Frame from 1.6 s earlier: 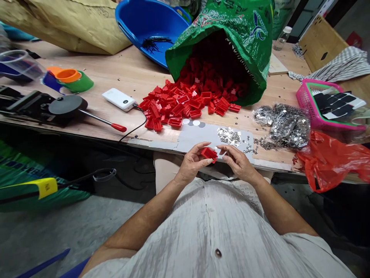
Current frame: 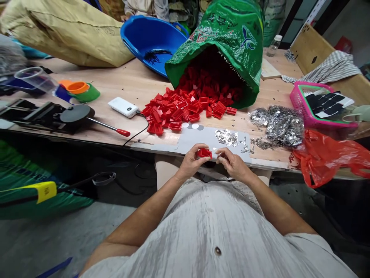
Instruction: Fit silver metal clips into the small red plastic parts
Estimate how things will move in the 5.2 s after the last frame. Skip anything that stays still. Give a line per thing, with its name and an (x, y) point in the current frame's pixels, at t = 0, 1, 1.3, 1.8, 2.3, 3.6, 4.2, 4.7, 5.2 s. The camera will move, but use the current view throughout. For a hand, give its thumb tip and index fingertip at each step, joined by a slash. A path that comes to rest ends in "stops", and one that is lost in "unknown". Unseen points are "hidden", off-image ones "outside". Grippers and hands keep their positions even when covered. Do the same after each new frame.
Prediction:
small red plastic part: (205, 154) (211, 164) (209, 166) hidden hidden hidden hidden hidden hidden
small red plastic part: (217, 114) (217, 114) (217, 114) (218, 113) (207, 138) (209, 162) (212, 157) (213, 159) (214, 161)
small yellow-handled screwdriver: (218, 159) hidden hidden hidden hidden hidden hidden hidden (230, 154)
small silver metal clip: hidden hidden hidden hidden hidden (245, 147) (222, 157) (218, 156) hidden
left hand: (210, 158)/(208, 150) (210, 159)/(208, 162) (209, 166)/(210, 164) (199, 166)/(197, 168) (200, 155)/(209, 160) (206, 161)/(209, 155) (217, 165)/(213, 154) (217, 165)/(214, 155) (219, 167)/(216, 158)
right hand: (220, 159)/(214, 153) (219, 157)/(212, 155) (223, 144)/(218, 143) (222, 122)/(218, 117) (219, 144)/(209, 140) (248, 150)/(247, 150) (225, 159)/(224, 158) (222, 158)/(218, 160) (219, 160)/(224, 158)

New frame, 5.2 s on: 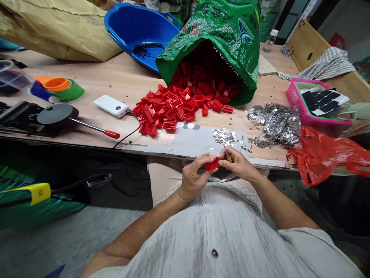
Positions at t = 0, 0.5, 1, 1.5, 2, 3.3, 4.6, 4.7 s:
small red plastic part: (212, 164) (210, 169) (193, 156) (193, 156) (201, 157) (203, 155) (203, 150) (203, 150)
small yellow-handled screwdriver: (228, 155) (225, 162) (223, 157) (221, 152) (220, 147) (221, 150) (214, 155) (214, 155)
left hand: (217, 170)/(214, 160) (215, 175)/(213, 165) (197, 161)/(188, 153) (197, 159)/(190, 152) (208, 161)/(203, 152) (207, 160)/(200, 150) (209, 157)/(211, 148) (209, 157)/(211, 148)
right hand: (217, 161)/(222, 160) (217, 169)/(217, 164) (214, 149)/(213, 150) (212, 148)/(211, 148) (210, 149)/(211, 151) (213, 153)/(212, 153) (215, 157)/(210, 156) (215, 157)/(210, 157)

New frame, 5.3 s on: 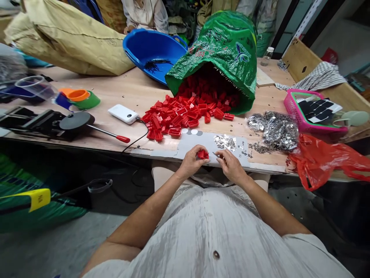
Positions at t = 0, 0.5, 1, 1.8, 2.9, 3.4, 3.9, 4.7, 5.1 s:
small red plastic part: (202, 154) (208, 161) (210, 163) (208, 164) hidden hidden hidden hidden hidden
small red plastic part: (175, 132) (175, 132) (175, 132) (175, 132) (175, 132) (173, 133) (196, 147) (209, 158) (208, 156)
small yellow-handled screwdriver: (219, 158) hidden hidden hidden hidden hidden (236, 152) (232, 151) (231, 151)
small silver metal clip: hidden hidden hidden hidden hidden (243, 151) (223, 151) (214, 154) (218, 153)
left hand: (211, 160)/(208, 153) (206, 154)/(203, 160) (205, 155)/(208, 158) (205, 158)/(204, 163) (196, 155)/(194, 153) (177, 138)/(176, 138) (201, 152)/(197, 143) (210, 159)/(213, 155) (210, 159)/(211, 155)
right hand: (218, 159)/(214, 156) (215, 165)/(208, 156) (216, 161)/(210, 160) (214, 165)/(215, 170) (244, 152)/(242, 153) (245, 150)/(244, 151) (226, 151)/(225, 152) (216, 156)/(212, 157) (219, 153)/(219, 153)

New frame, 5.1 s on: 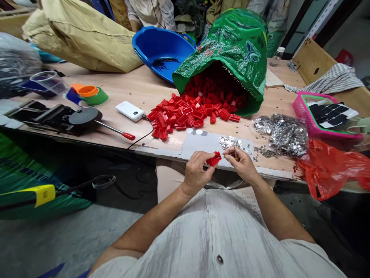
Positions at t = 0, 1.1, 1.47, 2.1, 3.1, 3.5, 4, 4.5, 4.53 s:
small red plastic part: (214, 159) (215, 163) (216, 165) (216, 166) (218, 166) (219, 173) (217, 172) (215, 164) (215, 164)
small yellow-handled screwdriver: (236, 154) (234, 160) (234, 164) (233, 165) (239, 163) (237, 165) (235, 166) hidden hidden
small silver metal clip: (224, 155) hidden hidden hidden (225, 164) (223, 163) (222, 164) (224, 166) (224, 166)
left hand: (215, 162)/(216, 157) (219, 168)/(221, 156) (219, 168)/(222, 159) (218, 169)/(222, 161) (219, 168)/(219, 160) (221, 165)/(220, 166) (221, 164)/(220, 167) (221, 169)/(218, 160) (221, 170)/(218, 160)
right hand: (225, 156)/(224, 156) (224, 164)/(224, 164) (225, 165)/(224, 167) (226, 167)/(223, 168) (228, 166)/(228, 167) (228, 166)/(228, 167) (229, 166)/(226, 168) (228, 169)/(228, 171) (228, 169)/(227, 171)

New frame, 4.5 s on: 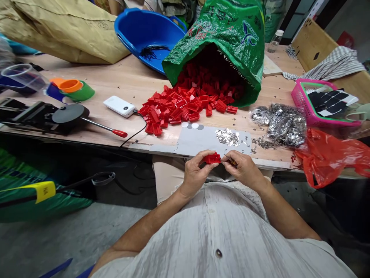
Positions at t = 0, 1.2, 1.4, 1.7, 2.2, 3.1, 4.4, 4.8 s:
small red plastic part: (212, 158) (213, 162) (215, 164) (216, 164) (216, 165) (210, 158) (213, 154) (216, 158)
flat silver metal clip: hidden hidden hidden hidden hidden (234, 142) (221, 151) (220, 153)
left hand: (218, 164)/(215, 154) (218, 168)/(215, 157) (220, 169)/(218, 158) (222, 169)/(220, 159) (219, 173)/(215, 162) (212, 161)/(207, 152) (221, 159)/(214, 150) (221, 162)/(218, 153)
right hand: (225, 163)/(225, 165) (221, 161)/(225, 162) (220, 162)/(224, 162) (219, 163)/(223, 160) (221, 169)/(223, 164) (236, 143)/(236, 143) (221, 150)/(222, 149) (220, 154)/(221, 152)

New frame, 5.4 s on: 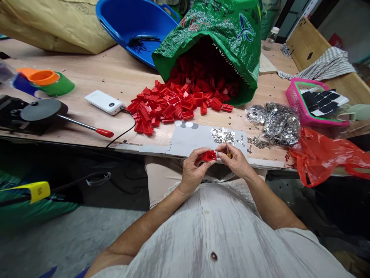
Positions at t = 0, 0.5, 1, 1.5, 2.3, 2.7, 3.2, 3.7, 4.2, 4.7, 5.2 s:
small red plastic part: (209, 156) (208, 154) (204, 149) (204, 149) (200, 154) (207, 160) (207, 162) (206, 162) (201, 166) (199, 168) hidden
small yellow-handled screwdriver: (228, 152) (227, 152) (216, 155) (215, 156) (215, 160) hidden hidden hidden hidden hidden hidden
flat silver metal clip: (217, 155) (215, 154) (207, 148) (207, 148) hidden hidden hidden hidden hidden hidden hidden
left hand: (215, 161)/(209, 150) (213, 160)/(210, 149) (206, 156)/(211, 146) (208, 156)/(211, 148) (207, 157)/(206, 149) (206, 154)/(201, 161) (202, 154)/(204, 157) (203, 156)/(202, 161) (198, 160)/(200, 160) (198, 164)/(198, 164) (198, 166)/(196, 166)
right hand: (218, 154)/(217, 152) (220, 152)/(216, 149) (216, 156)/(212, 154) (215, 156)/(211, 156) (218, 161)/(212, 151) (213, 164)/(206, 156) (213, 165)/(207, 156) (213, 159)/(205, 158) (205, 165)/(207, 162) (203, 166)/(204, 164) (197, 127)/(191, 126)

